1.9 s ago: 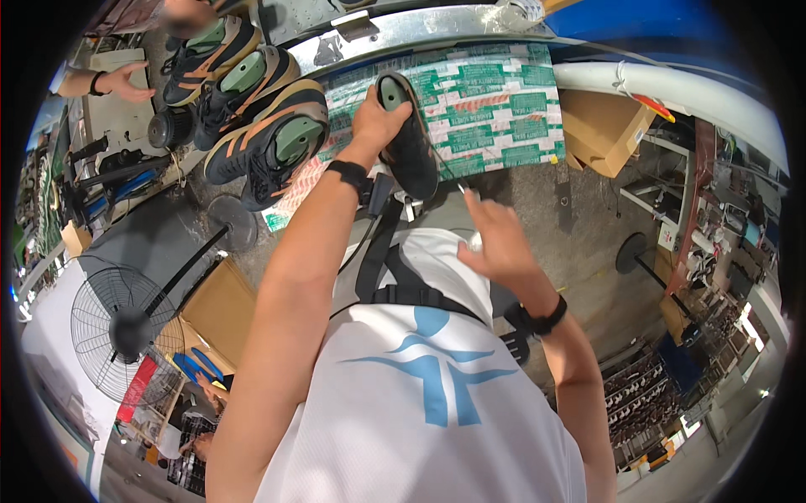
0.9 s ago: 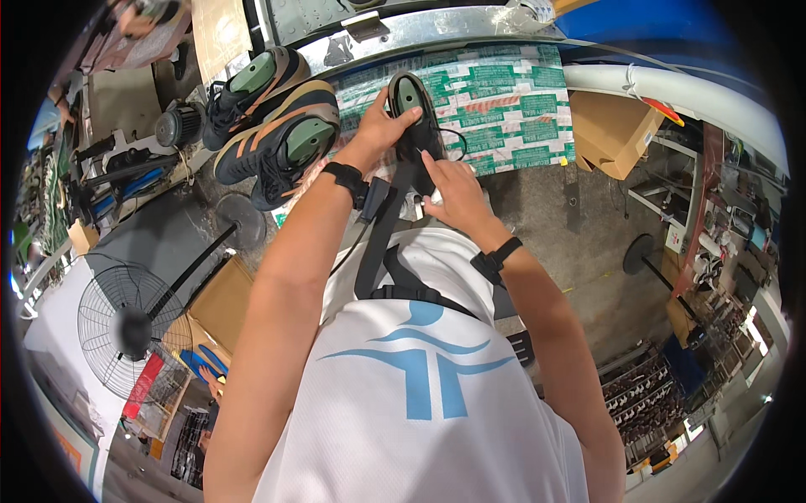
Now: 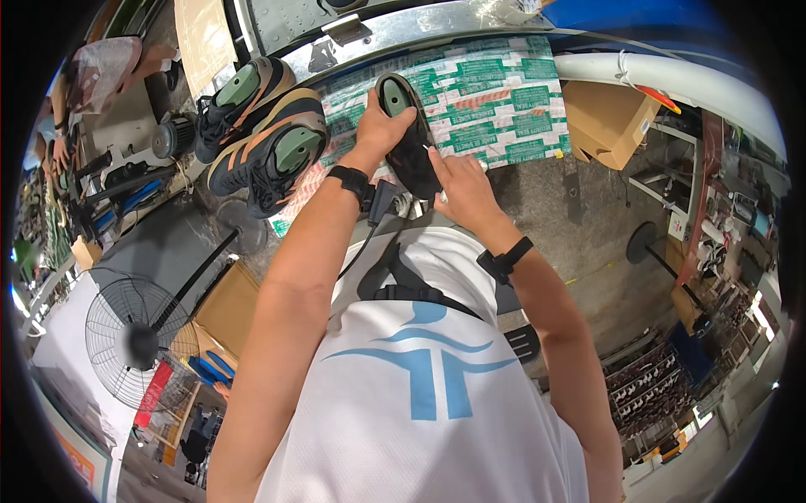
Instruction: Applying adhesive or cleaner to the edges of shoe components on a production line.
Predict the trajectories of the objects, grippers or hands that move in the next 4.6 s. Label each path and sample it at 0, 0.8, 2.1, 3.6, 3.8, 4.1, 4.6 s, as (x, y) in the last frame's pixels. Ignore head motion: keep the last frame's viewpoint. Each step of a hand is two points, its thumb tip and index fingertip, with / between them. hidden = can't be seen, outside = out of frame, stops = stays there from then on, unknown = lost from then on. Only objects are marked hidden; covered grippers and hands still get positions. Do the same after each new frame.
black sneaker with orange stripes and green last: (407, 133) (396, 127) (183, 54) stops
black sneaker with orange stripes and green last: hidden outside outside (444, 115) (416, 141) (418, 128) (414, 120)
small white-handled tool: (432, 152) (423, 162) (485, 193) (501, 161) (492, 154) (445, 181) (414, 170)
left hand: (413, 110)/(367, 91) (412, 134)/(380, 127) outside (447, 135)/(445, 132) (384, 153)/(387, 146) (400, 124)/(374, 105) (419, 108)/(391, 100)
right hand: (439, 196)/(434, 151) (427, 183)/(425, 158) (482, 205)/(480, 187) (486, 146)/(481, 140) (481, 166)/(483, 142) (434, 197)/(438, 144) (400, 197)/(403, 157)

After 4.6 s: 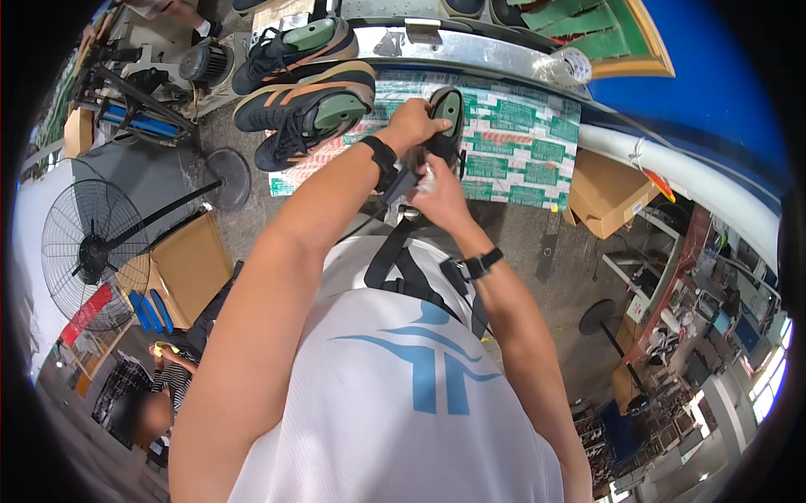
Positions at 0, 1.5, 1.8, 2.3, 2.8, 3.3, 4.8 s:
black sneaker with orange stripes and green last: (441, 136) (437, 145) (438, 146) (439, 145) (437, 142) (440, 147) (463, 90)
small white-handled tool: (427, 179) (440, 199) (430, 205) (431, 194) (407, 200) (450, 208) (500, 222)
left hand: (450, 127)/(427, 111) (460, 131)/(433, 109) (458, 131)/(431, 110) (457, 134)/(431, 111) (452, 129)/(428, 109) (458, 133)/(433, 110) (467, 107)/(461, 56)
right hand: (406, 198)/(421, 163) (429, 210)/(445, 168) (415, 219)/(430, 175) (412, 204)/(432, 168) (398, 218)/(417, 175) (435, 214)/(455, 170) (487, 227)/(505, 212)

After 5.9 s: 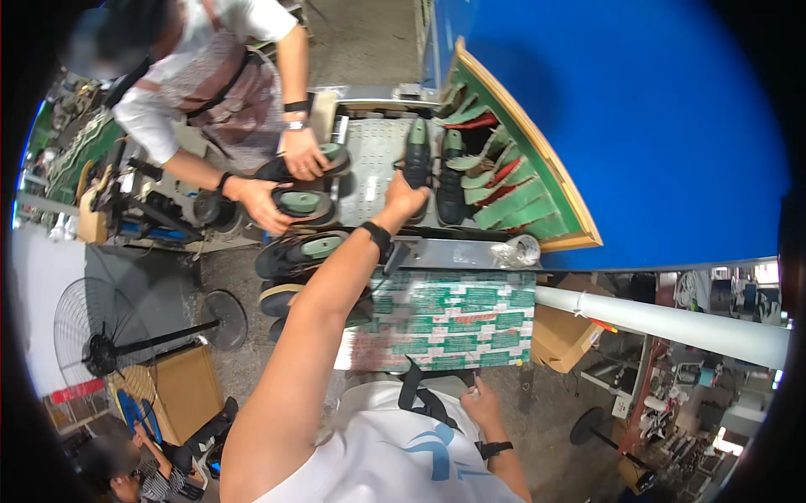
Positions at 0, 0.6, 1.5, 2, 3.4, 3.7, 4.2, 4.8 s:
black sneaker with orange stripes and green last: (417, 161) (403, 173) (423, 322) (422, 319) (419, 323) stops
small white-handled tool: (474, 389) (492, 396) (438, 370) (411, 362) (438, 368) (433, 376) (436, 371) (443, 379)
left hand: (426, 190)/(407, 171) (407, 169)/(405, 169) (412, 324)/(400, 312) (425, 307)/(413, 296) (432, 311)/(395, 288) (431, 314)/(404, 295) stops
right hand: (462, 396)/(477, 378) (483, 400)/(494, 390) (425, 375)/(441, 340) (402, 371)/(414, 339) (430, 376)/(432, 342) (425, 384)/(427, 348) (433, 373)/(429, 343) (432, 388)/(438, 353)

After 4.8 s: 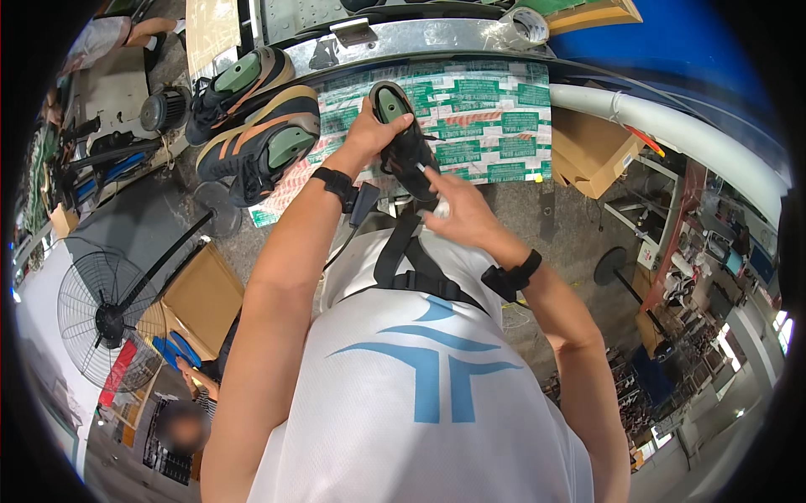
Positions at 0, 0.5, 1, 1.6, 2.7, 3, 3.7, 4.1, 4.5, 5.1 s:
black sneaker with orange stripes and green last: (403, 141) (405, 143) (392, 140) (377, 78) (204, 24) stops
black sneaker with orange stripes and green last: outside outside outside outside outside outside (388, 140) (394, 150) (390, 142) (397, 136)
small white-handled tool: (440, 204) (439, 211) (459, 194) (479, 178) hidden hidden (458, 178) (424, 208) (391, 196) (400, 198)
left hand: (414, 119)/(379, 106) (409, 120)/(385, 103) (382, 131)/(364, 128) (361, 128)/(337, 75) outside outside (400, 166)/(378, 153) (389, 140)/(380, 137) (346, 154)/(335, 159) (406, 119)/(381, 100)
right hand: (427, 218)/(429, 169) (440, 210)/(435, 166) (423, 193)/(424, 154) (476, 190)/(479, 167) (484, 235)/(482, 219) (484, 224)/(483, 208) (441, 187)/(462, 155) (407, 218)/(425, 176) (382, 201)/(390, 155) (345, 208)/(356, 177)

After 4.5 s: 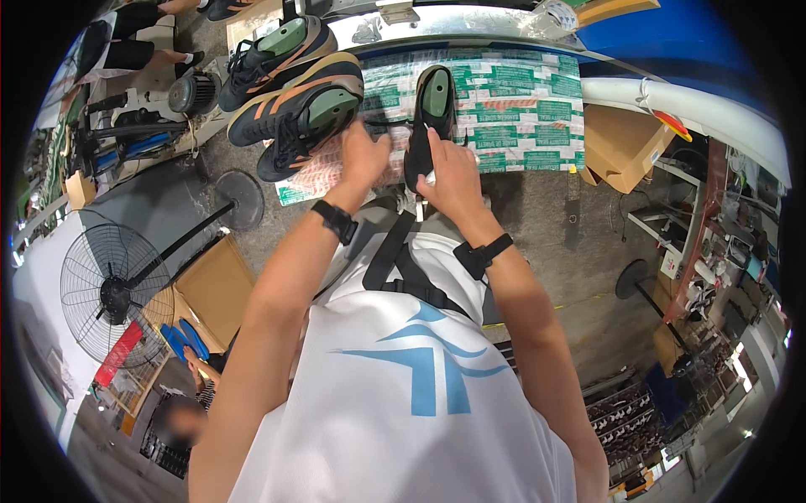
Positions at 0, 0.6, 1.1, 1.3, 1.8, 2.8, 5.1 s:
small white-handled tool: (431, 174) (439, 176) (446, 179) (464, 179) (435, 182) (457, 207) (528, 197)
left hand: (385, 133)/(371, 138) (448, 101)/(423, 84) (457, 111)/(418, 79) (451, 108)/(416, 76) (452, 110)/(416, 77) (453, 113)/(431, 86) outside
right hand: (421, 179)/(433, 131) (383, 180)/(397, 151) (433, 180)/(456, 140) (453, 223)/(470, 175) (425, 188)/(439, 142) (442, 219)/(454, 172) (518, 205)/(531, 183)

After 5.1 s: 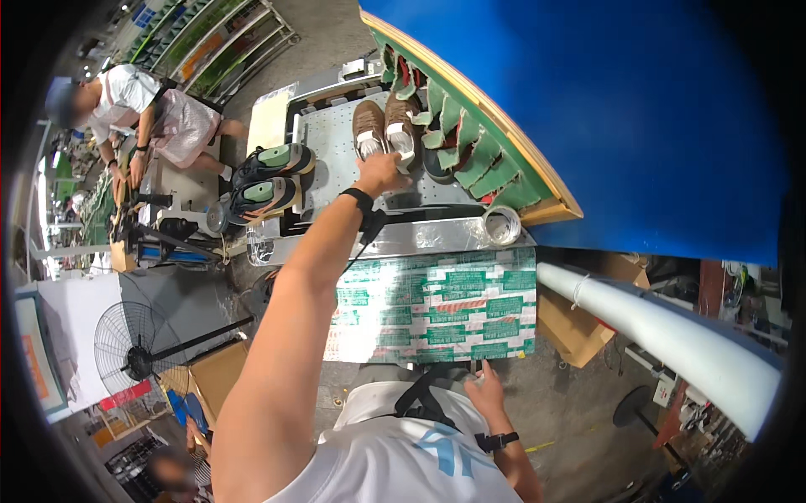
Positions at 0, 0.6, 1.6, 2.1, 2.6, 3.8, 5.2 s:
pair of brown shoes with white lasts: (384, 131) (256, 97) (271, 123) (271, 123) (271, 123) hidden hidden
black sneaker with orange stripes and green last: (437, 163) (437, 163) (432, 144) (431, 137) (383, 201) (375, 310) (378, 310)
small white-handled tool: (479, 375) (464, 369) (465, 373) (481, 376) (482, 355) (382, 353) (398, 390)
left hand: (405, 183)/(398, 160) (275, 95)/(264, 101) (470, 139)/(457, 116) (449, 141)/(423, 110) (379, 210)/(386, 197) (358, 302)/(352, 306) (380, 292)/(363, 266)
right hand: (467, 383)/(485, 361) (451, 377)/(467, 359) (454, 376)/(471, 359) (471, 380)/(485, 365) (472, 364)/(484, 343) (374, 357)/(381, 322) (398, 394)/(398, 357)

